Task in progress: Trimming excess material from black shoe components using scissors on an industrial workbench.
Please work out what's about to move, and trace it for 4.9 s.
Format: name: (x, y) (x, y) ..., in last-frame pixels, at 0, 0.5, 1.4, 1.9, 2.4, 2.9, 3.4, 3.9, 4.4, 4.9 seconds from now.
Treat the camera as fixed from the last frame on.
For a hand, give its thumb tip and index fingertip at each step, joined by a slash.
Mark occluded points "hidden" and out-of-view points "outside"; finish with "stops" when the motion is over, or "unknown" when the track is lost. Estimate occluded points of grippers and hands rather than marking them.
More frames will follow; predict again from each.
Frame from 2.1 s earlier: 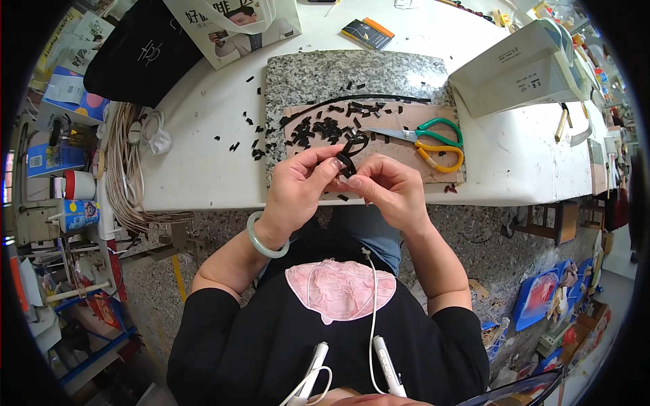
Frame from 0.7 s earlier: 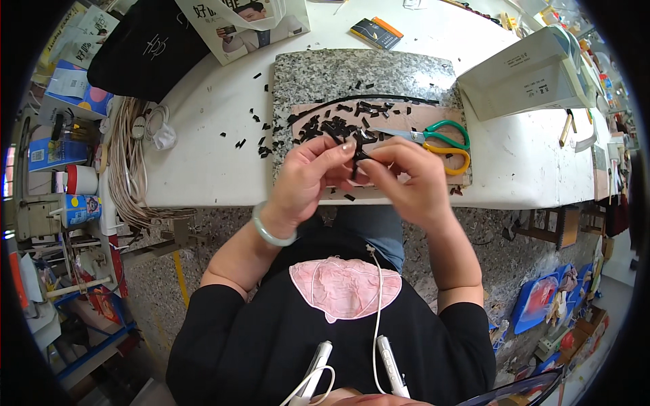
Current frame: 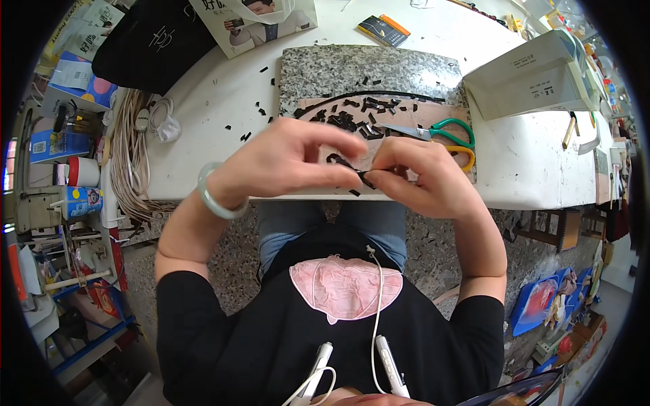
scissors with green and yellow handles: (430, 135) (430, 135) (430, 135) (430, 135) (430, 135) (430, 135) (430, 135) (426, 135) (431, 174) (402, 192)
black ribbon bow: (355, 173) (362, 177) (350, 175) (352, 204) (362, 173) (362, 178) (353, 164) (355, 149) (362, 151) (371, 173)
left hand: (347, 155)/(344, 150) (351, 188)/(351, 182) (338, 175)/(337, 174) (330, 194)/(337, 203) (347, 177)/(348, 176) (359, 185)/(361, 187) (357, 169)/(355, 176) (363, 149)/(365, 157) (366, 158)/(372, 147) (370, 180)/(377, 171)
right hand: (386, 170)/(389, 177) (370, 177)/(373, 179) (362, 184)/(364, 174) (354, 217)/(355, 206) (374, 180)/(370, 177) (375, 187)/(377, 192) (370, 170)/(371, 174) (451, 144)/(451, 129) (420, 198)/(418, 165) (401, 217)/(395, 194)

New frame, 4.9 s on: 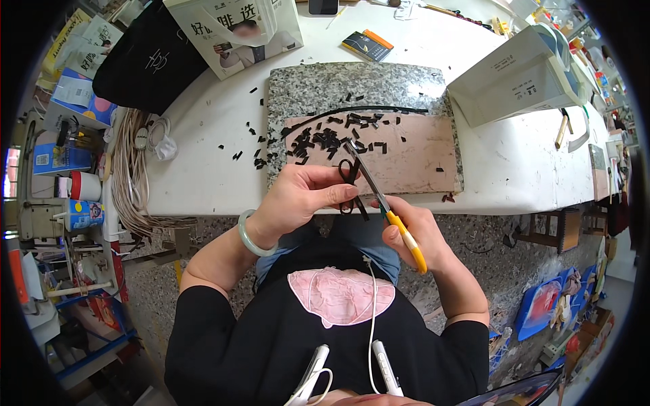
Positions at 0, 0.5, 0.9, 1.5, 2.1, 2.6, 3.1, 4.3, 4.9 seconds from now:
scissors with green and yellow handles: (384, 204) (394, 208) (387, 206) (412, 161) (412, 145) stops
black ribbon bow: (352, 187) (339, 155) (343, 149) (332, 144) (370, 163) (581, 73) hidden hidden hidden
black ribbon strip: (353, 108) (353, 108) (353, 108) (353, 108) (353, 108) (377, 108) (377, 100) (362, 162) (362, 172)
left hand: (351, 193)/(358, 184) (338, 158)/(344, 149) (338, 152)/(342, 143) (334, 147)/(341, 138) (352, 158)/(361, 156) (371, 106)/(369, 100) (367, 105)/(363, 107) (352, 175)/(361, 168) (349, 175)/(355, 168)
right hand: (383, 228)/(380, 206) (394, 226)/(379, 214) (381, 226)/(379, 200) (409, 178)/(421, 157) (396, 162)/(388, 148) (592, 99)/(594, 93) (391, 113)/(388, 103) (392, 186)/(388, 177) (374, 194)/(368, 183)

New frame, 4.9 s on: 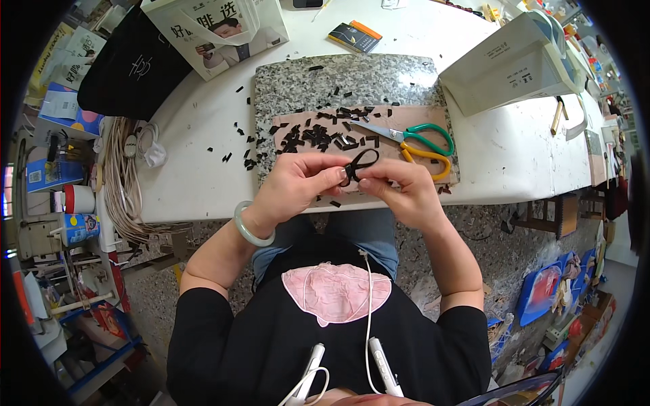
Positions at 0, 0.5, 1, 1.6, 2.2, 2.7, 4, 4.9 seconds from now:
black ribbon strip: (354, 168) (357, 171) (356, 163) (352, 161) (341, 171) (340, 172) (330, 174) (337, 213)
left hand: (341, 173)/(347, 165) (345, 178)/(354, 171) (345, 185)/(348, 169) (343, 176)/(352, 167) (334, 159)/(330, 171) (313, 166)/(314, 170) (321, 180)/(320, 174) (310, 199)/(320, 204)
right hand: (368, 191)/(361, 180) (367, 209)/(360, 195) (354, 183)/(360, 180) (363, 165)/(362, 159) (354, 172)/(354, 174) (364, 180)/(367, 183) (346, 178)/(345, 180) (335, 221)/(338, 209)

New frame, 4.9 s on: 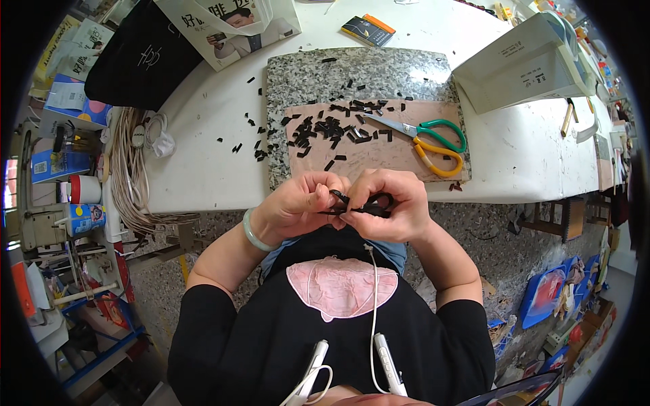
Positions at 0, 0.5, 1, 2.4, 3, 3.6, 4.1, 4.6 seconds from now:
scissors with green and yellow handles: (416, 133) (416, 133) (415, 133) (396, 187) (393, 192) (518, 155) stops
black ribbon strip: (350, 206) (355, 175) (346, 149) (348, 156) (346, 139) (255, 88) (261, 181) (250, 70)
pile of black offcuts: (327, 128) (327, 128) (327, 128) (327, 128) (327, 128) (327, 128) (246, 176) (237, 173)
left hand: (322, 191)/(332, 197) (341, 185)/(345, 178) (351, 158)/(358, 152) (346, 154)/(348, 147) (345, 139)/(345, 137) (259, 101)/(264, 96) (264, 192)/(270, 175) (253, 75)/(255, 78)
right hand: (348, 214)/(351, 202) (370, 178)/(364, 172) (436, 146)/(434, 119) (391, 201)/(388, 192) (384, 212)/(385, 187) (523, 176)/(531, 161) (269, 181)/(274, 148) (274, 153)/(272, 128)

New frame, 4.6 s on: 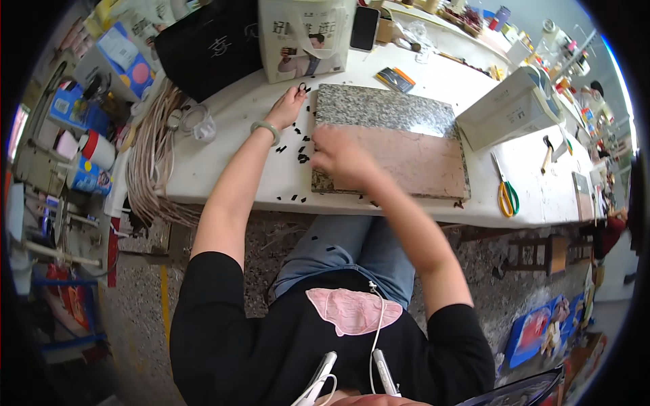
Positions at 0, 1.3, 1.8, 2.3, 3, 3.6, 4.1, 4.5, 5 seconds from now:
pale gift bag with white handles: (510, 109) (536, 105) (500, 97) (504, 112) (503, 97) (506, 103) stops
bunch of black ribbon bows: hidden hidden hidden hidden hidden hidden hidden (298, 39) outside
left hand: (304, 94)/(303, 98) (526, 79)/(538, 72) (476, 42)/(481, 56) (476, 40)/(474, 54) (501, 70)/(488, 69) (318, 6)/(312, 1) (309, 51)/(296, 28) (304, 43)/(289, 37) outside
right hand: (315, 160)/(316, 140) (569, 134)/(569, 137) (543, 115)/(539, 124) (539, 107)/(536, 114) (503, 199)/(507, 190) (492, 226)/(502, 200) (493, 232)/(503, 211) (492, 227)/(501, 214) (491, 224)/(498, 213)

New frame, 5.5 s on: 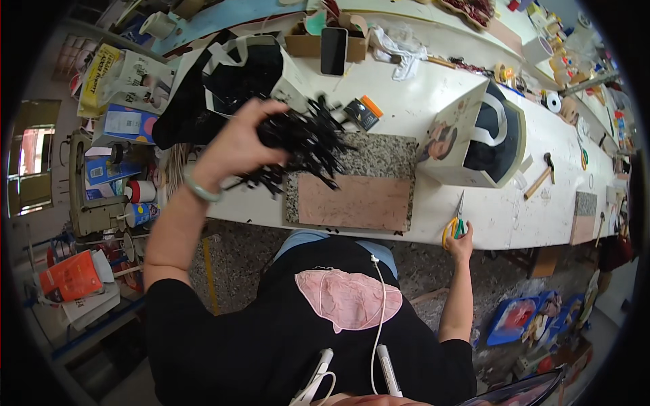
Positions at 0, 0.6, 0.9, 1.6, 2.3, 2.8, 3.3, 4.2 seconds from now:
scissors with green and yellow handles: (458, 218) (433, 240) (426, 255) (402, 254) (422, 293) (426, 301) (420, 300) (413, 285)
bunch of black ribbon bows: (300, 142) (353, 175) stops
black ribbon bow: hidden hidden hidden (386, 221) (416, 264) (426, 262) (426, 257) hidden
left hand: (277, 156)/(284, 114) (342, 172)/(340, 152) (338, 135)/(349, 130) (384, 224)/(387, 218) (415, 266)/(417, 262) (423, 263)/(426, 261) (423, 258)/(426, 254) (378, 174)/(379, 172)
right hand: (451, 239)/(466, 228) (420, 262)/(441, 239) (405, 270)/(424, 247) (394, 269)/(396, 252) (411, 301)/(411, 286) (414, 309)/(411, 298) (408, 309)/(409, 295) (404, 289)/(400, 285)

